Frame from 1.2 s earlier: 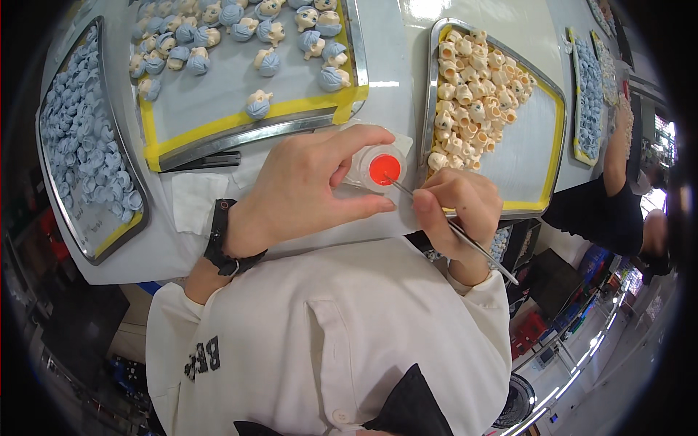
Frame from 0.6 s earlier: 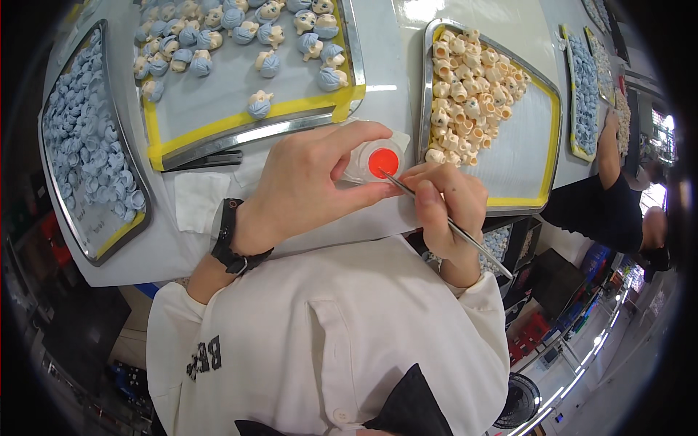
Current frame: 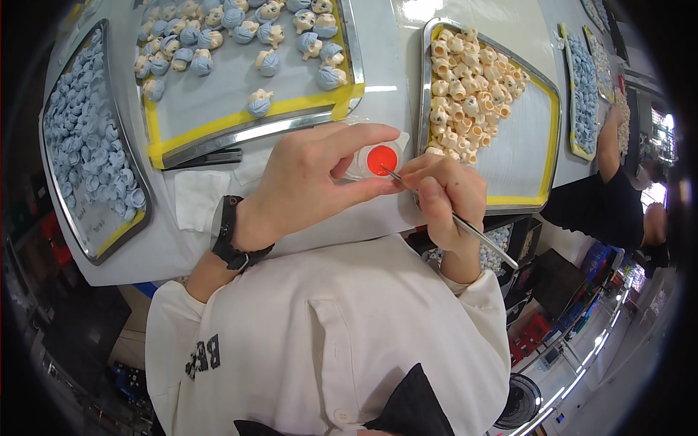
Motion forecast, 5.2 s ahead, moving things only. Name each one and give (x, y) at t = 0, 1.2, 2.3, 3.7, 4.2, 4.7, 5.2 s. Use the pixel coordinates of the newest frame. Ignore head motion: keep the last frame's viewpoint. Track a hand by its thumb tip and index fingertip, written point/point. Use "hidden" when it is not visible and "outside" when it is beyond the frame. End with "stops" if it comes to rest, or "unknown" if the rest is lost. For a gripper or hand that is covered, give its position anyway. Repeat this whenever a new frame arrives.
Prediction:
left hand: (377, 187)/(390, 131) (379, 187)/(393, 134) (386, 190)/(378, 143) (381, 184)/(379, 149) (386, 188)/(377, 152) (378, 184)/(376, 147) (376, 181)/(374, 121)
right hand: (413, 179)/(412, 183) (398, 188)/(404, 187) (405, 183)/(410, 188) (401, 190)/(407, 190) (416, 187)/(411, 191) (415, 181)/(412, 188) (423, 182)/(410, 183)

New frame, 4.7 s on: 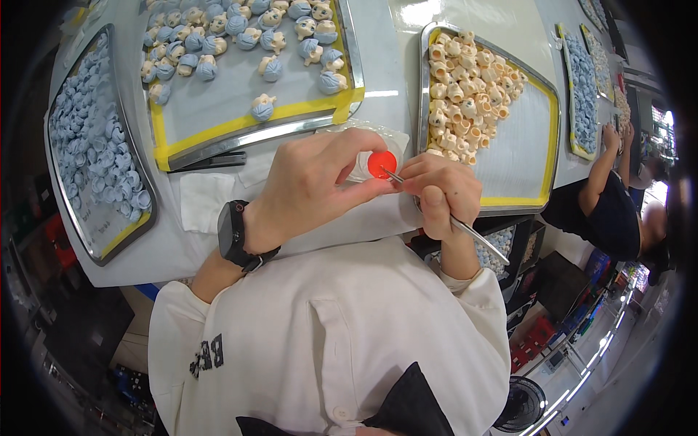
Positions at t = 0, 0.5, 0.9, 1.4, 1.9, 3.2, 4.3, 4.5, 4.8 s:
left hand: (378, 186)/(376, 149) (377, 182)/(374, 124) (376, 181)/(373, 125) (379, 178)/(369, 117) (379, 179)/(371, 121) (376, 194)/(374, 132) unknown
right hand: (414, 181)/(411, 189) (421, 181)/(410, 184) (412, 178)/(413, 186) (412, 172)/(413, 182) (411, 169)/(414, 180) (408, 172)/(412, 182) (405, 174)/(409, 179) (406, 174)/(405, 172) (412, 177)/(411, 158)

